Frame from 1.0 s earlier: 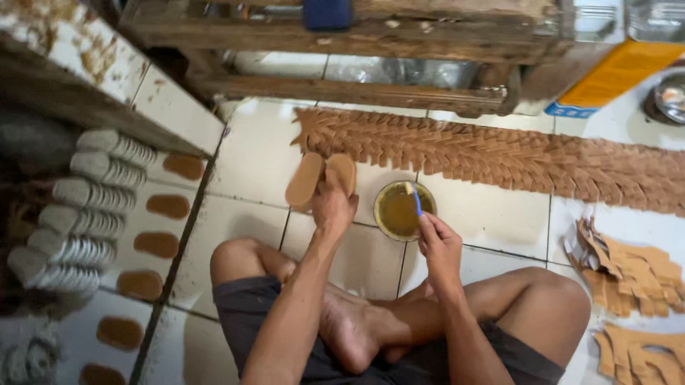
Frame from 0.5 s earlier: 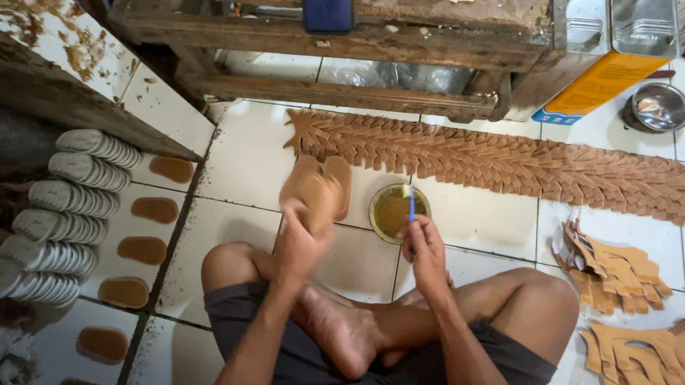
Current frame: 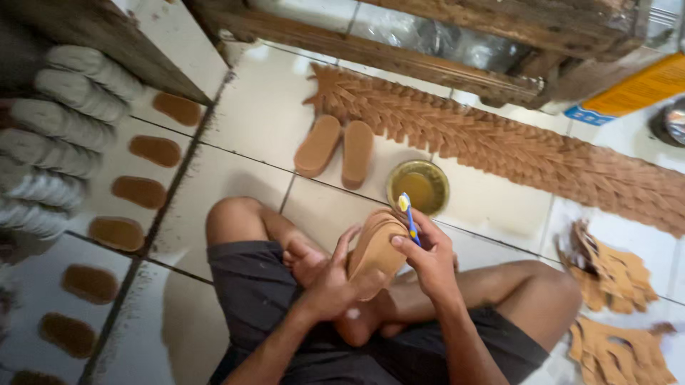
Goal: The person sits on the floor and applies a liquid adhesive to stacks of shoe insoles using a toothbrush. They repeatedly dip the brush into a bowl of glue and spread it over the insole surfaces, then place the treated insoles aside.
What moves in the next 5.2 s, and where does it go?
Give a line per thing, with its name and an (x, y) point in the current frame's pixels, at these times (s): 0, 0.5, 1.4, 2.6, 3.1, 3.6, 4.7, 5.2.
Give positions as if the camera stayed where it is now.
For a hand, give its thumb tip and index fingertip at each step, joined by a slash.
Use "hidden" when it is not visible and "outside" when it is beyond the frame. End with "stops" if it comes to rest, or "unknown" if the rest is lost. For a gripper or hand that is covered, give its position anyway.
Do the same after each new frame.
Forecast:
blue toothbrush: (410, 219) (459, 190) (464, 196) (452, 203) (435, 235) (425, 209) (428, 310) (386, 373)
stack of tan insoles: (377, 248) (368, 163) (355, 151) stops
stack of tan insoles: (318, 144) (318, 144) (323, 136) (280, 130) (390, 285) (346, 297) (373, 310) (370, 304)
left hand: (380, 277)/(360, 231) (373, 181)/(349, 162) (329, 159)/(315, 134) (301, 153)/(277, 139) (369, 285)/(395, 268) (334, 325)/(378, 275) (350, 341)/(421, 282) (351, 335)/(406, 288)
right hand: (394, 240)/(399, 208) (444, 206)/(444, 194) (456, 211)/(457, 200) (439, 215)/(438, 205) (417, 258)/(411, 236) (436, 229)/(433, 224) (467, 323)/(470, 302) (423, 371)/(417, 351)

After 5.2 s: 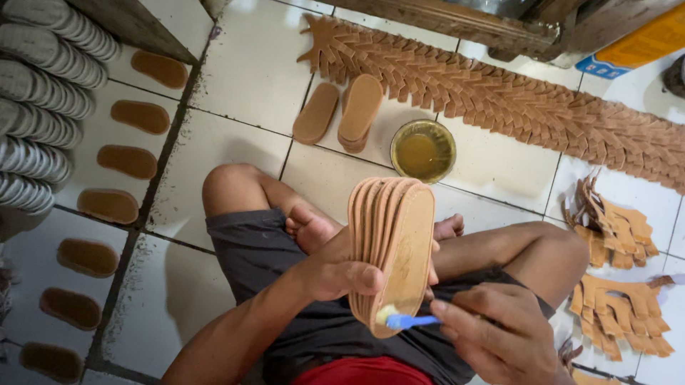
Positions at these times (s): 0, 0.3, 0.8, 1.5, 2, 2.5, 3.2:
blue toothbrush: (411, 321) (446, 272) (421, 267) (404, 306) (413, 318) (414, 331) (431, 334)
stack of tan insoles: (394, 255) (395, 293) (378, 273) (375, 276) (377, 296) (384, 284) (393, 282)
left hand: (382, 283)/(431, 237) (373, 328)/(426, 271) (433, 274)/(390, 239) (430, 274)/(429, 234) (407, 347)/(430, 298) (360, 336)/(409, 306) (366, 302)/(427, 276)
right hand: (447, 318)/(444, 298) (472, 281)/(477, 260) (449, 288)/(454, 271) (432, 314)/(437, 297) (443, 320)/(445, 298) (447, 329)/(444, 306) (461, 328)/(458, 309)

